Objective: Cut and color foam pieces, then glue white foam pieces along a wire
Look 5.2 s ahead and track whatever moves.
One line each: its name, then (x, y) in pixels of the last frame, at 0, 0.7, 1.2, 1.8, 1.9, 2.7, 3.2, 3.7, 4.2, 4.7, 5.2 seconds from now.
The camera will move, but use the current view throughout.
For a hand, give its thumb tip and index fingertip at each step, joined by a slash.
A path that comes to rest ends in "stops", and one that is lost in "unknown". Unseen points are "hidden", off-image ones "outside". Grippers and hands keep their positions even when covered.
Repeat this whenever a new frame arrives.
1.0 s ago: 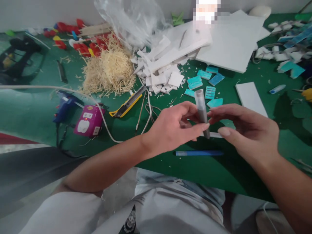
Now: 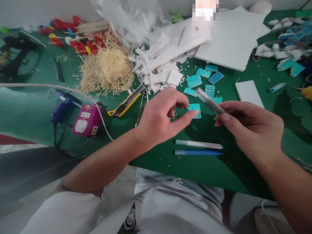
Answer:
gray marker pen: (213, 105) (213, 126) (212, 129) (242, 108) (240, 110) (237, 119) (231, 114) (229, 114) (229, 115) stops
translucent marker cap: (202, 95) (200, 124) (201, 126) (201, 132) (197, 134) (188, 134) stops
teal V-notched foam piece: (195, 110) (195, 110) (195, 110) (195, 110) (195, 110) (195, 116) stops
left hand: (196, 115)/(190, 112) (207, 127)/(208, 125) (207, 130)/(207, 130) (197, 130)/(193, 132) (199, 134)/(190, 135) (188, 123)/(188, 110) stops
right hand: (215, 114)/(216, 107) (204, 128)/(201, 127) (201, 130)/(211, 139) (233, 108)/(230, 89) (235, 110)/(223, 99) (216, 107)/(214, 111) (208, 105)/(213, 111) (210, 106)/(211, 112) (210, 106)/(212, 112) (210, 106)/(211, 112) (212, 108)/(212, 114)

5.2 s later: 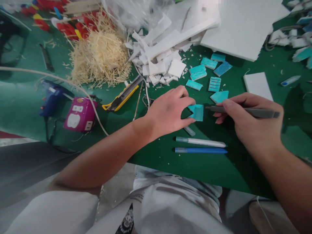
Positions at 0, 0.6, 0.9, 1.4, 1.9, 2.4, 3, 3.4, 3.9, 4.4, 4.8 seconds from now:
gray marker pen: (243, 112) (241, 120) (242, 120) (250, 117) (250, 116) (245, 117) (247, 117) (233, 114) (230, 115) (229, 114) (237, 116)
left hand: (190, 117)/(191, 105) (189, 116)/(190, 104) (189, 116)/(190, 103) (197, 118)/(191, 102) unknown
right hand: (219, 102)/(220, 110) (216, 110)/(214, 115) (215, 111)/(214, 115) (222, 106)/(220, 111) (221, 101)/(221, 108) (218, 102)/(218, 110) (214, 103)/(215, 109) (208, 105)/(209, 108) (206, 107)/(209, 113) (206, 107)/(208, 113) (211, 105)/(213, 111)

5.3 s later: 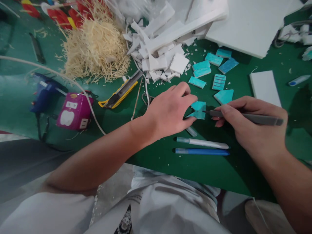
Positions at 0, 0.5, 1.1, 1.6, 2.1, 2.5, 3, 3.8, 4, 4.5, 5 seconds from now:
right hand: (216, 106)/(217, 112) (219, 103)/(218, 111) (221, 102)/(219, 109) (219, 101)/(218, 108) (219, 107)/(219, 115) (217, 108)/(217, 116) (218, 108)/(217, 116) (218, 109)/(217, 118) (218, 109)/(218, 118) (218, 109)/(217, 119) (218, 106)/(219, 115)

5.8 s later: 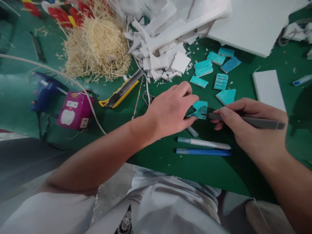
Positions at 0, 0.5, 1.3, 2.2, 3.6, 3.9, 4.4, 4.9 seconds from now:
gray marker pen: (244, 120) (243, 120) (242, 113) (246, 115) (245, 123) (243, 123) (248, 119) (242, 120)
right hand: (215, 109)/(217, 117) (215, 109)/(216, 118) (215, 101)/(216, 109) (218, 102)/(218, 111) (215, 110)/(216, 118) (215, 110)/(215, 119) (217, 107)/(217, 112) (214, 107)/(216, 115)

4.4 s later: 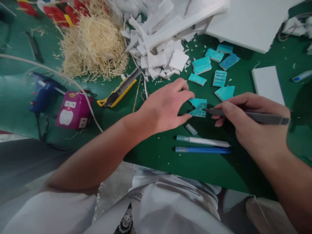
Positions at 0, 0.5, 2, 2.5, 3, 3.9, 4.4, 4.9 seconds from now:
gray marker pen: (247, 116) (242, 117) (243, 120) (245, 119) (240, 118) (238, 119) (238, 119) (240, 120)
right hand: (216, 104)/(217, 110) (213, 104)/(215, 112) (213, 107)/(213, 116) (214, 104)/(215, 113) (210, 106)/(214, 113) (208, 108)/(211, 114) (210, 108)/(211, 114) (211, 108)/(212, 115)

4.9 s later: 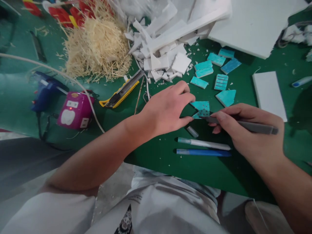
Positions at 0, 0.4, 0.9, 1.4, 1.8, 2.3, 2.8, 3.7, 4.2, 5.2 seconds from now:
gray marker pen: (240, 125) (241, 125) (240, 125) (238, 125) (239, 125) (239, 126) (238, 126) (238, 126) (249, 124) (264, 120)
left hand: (187, 115)/(190, 104) (186, 116)/(191, 102) (187, 115)/(191, 103) (187, 115)/(192, 103) (187, 115)/(192, 103) (187, 115)/(192, 102) (188, 114)/(192, 104) (188, 115)/(192, 104) (182, 112)/(194, 99) (186, 115)/(193, 103)
right hand: (212, 112)/(212, 119) (212, 112)/(213, 118) (209, 114)/(210, 118) (208, 113)/(211, 119) (209, 113)/(211, 118) (209, 116)/(210, 119) (209, 116)/(210, 120) (208, 115)/(211, 120) (215, 111)/(216, 115) (235, 101)/(232, 108)

